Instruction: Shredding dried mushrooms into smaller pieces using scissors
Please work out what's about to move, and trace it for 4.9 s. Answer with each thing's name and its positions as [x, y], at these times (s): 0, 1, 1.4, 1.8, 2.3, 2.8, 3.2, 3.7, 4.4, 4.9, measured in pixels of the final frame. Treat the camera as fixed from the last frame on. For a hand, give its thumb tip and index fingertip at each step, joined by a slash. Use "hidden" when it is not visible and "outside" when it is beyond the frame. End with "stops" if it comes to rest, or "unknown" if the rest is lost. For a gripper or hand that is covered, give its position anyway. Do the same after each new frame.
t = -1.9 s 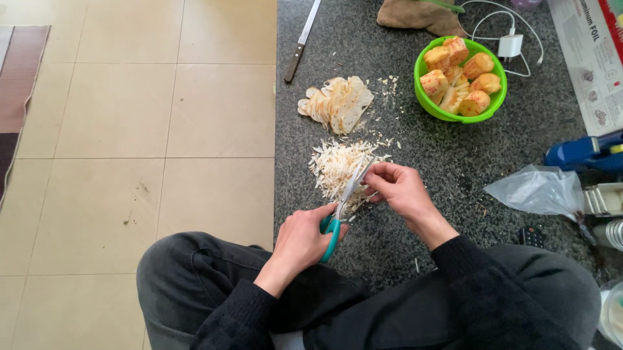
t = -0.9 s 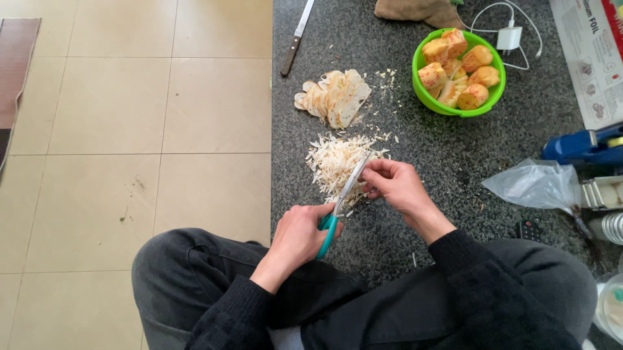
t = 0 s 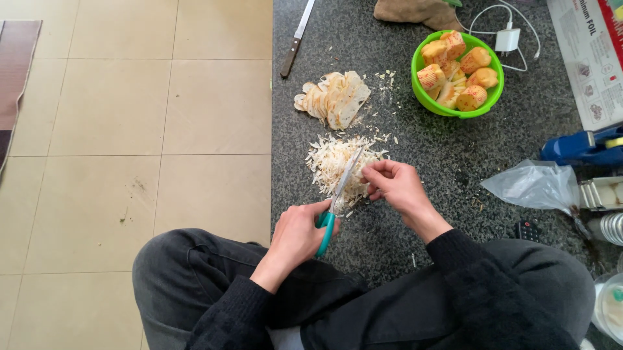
left hand: [340, 224]/[336, 206] [342, 227]/[340, 207] [342, 227]/[341, 208] [341, 229]/[341, 219] [343, 227]/[336, 208] [342, 229]/[339, 211] [343, 230]/[341, 222] [341, 226]/[338, 208] stops

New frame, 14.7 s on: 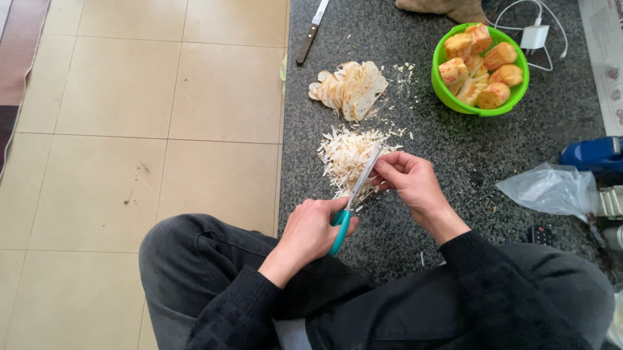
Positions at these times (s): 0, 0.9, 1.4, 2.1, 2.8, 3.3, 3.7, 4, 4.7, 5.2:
teal-handled scissors: [348, 208] [346, 210] [342, 207] [329, 196] [326, 187] [325, 182] stops
large dried mushroom slice with holes: [368, 93] [368, 93] [368, 93] [368, 93] [368, 93] [368, 93] [368, 93] [368, 93] [366, 101] [381, 112]
left hand: [356, 222]/[355, 202] [353, 227]/[354, 212] [350, 225]/[345, 201] [321, 211]/[318, 175] [323, 204]/[318, 174] [337, 201]/[320, 175] [339, 197]/[322, 174] [336, 195]/[319, 173] [336, 194]/[323, 173] [335, 195]/[325, 174]
right hand: [375, 162]/[375, 164] [373, 167]/[373, 168] [382, 161]/[386, 157] [344, 193]/[353, 159] [368, 170]/[373, 165] [380, 157]/[378, 157] [416, 141]/[402, 152] [396, 125]/[402, 106] [377, 106]/[361, 96] [386, 114]/[386, 112]

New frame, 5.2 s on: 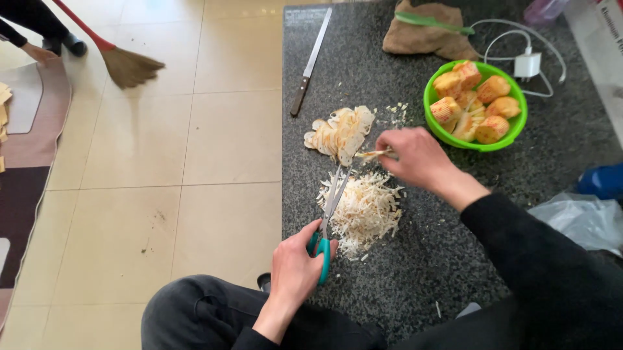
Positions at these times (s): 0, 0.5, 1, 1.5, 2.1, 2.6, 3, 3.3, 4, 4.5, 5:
teal-handled scissors: [324, 227] [331, 251] [337, 260] [344, 259] [345, 260] [344, 260] [338, 254] [344, 259] stops
large dried mushroom slice with holes: [375, 154] [398, 233] [396, 238] [393, 237] [394, 238] [395, 237] [394, 232] [392, 235] [394, 241] [396, 241] [391, 235]
left hand: [334, 244]/[323, 221] [344, 273]/[330, 244] [346, 282]/[337, 253] [350, 278]/[346, 253] [351, 283]/[347, 256] [350, 282]/[349, 260] [345, 277]/[341, 249] [352, 283]/[346, 255] [356, 284]/[349, 258] [352, 282]/[352, 264] [351, 282]/[344, 252]
right hand: [380, 155]/[380, 153] [379, 219]/[377, 215] [370, 222]/[367, 228] [369, 228]/[366, 233] [364, 227]/[368, 230] [369, 220]/[369, 225] [370, 214]/[372, 220] [366, 222]/[367, 225] [365, 226]/[367, 231] [368, 223]/[370, 228] [366, 221]/[367, 226]

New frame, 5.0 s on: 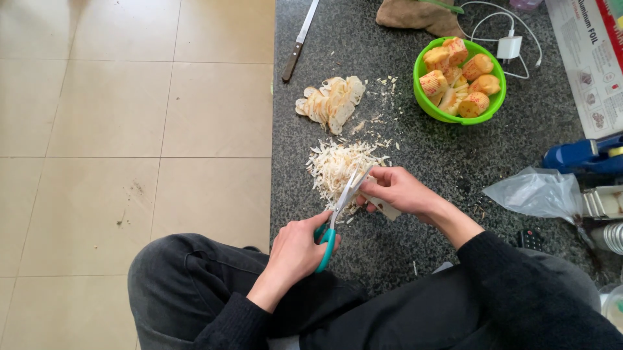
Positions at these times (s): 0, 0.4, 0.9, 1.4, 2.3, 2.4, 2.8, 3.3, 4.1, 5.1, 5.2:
left hand: [338, 240]/[332, 215] [341, 241]/[334, 218] [340, 242]/[336, 220] [339, 242]/[338, 233] [341, 242]/[336, 218] [341, 241]/[336, 217] [340, 242]/[337, 219] [339, 242]/[337, 221] [339, 241]/[334, 217] [339, 243]/[339, 222] [337, 244]/[339, 222]

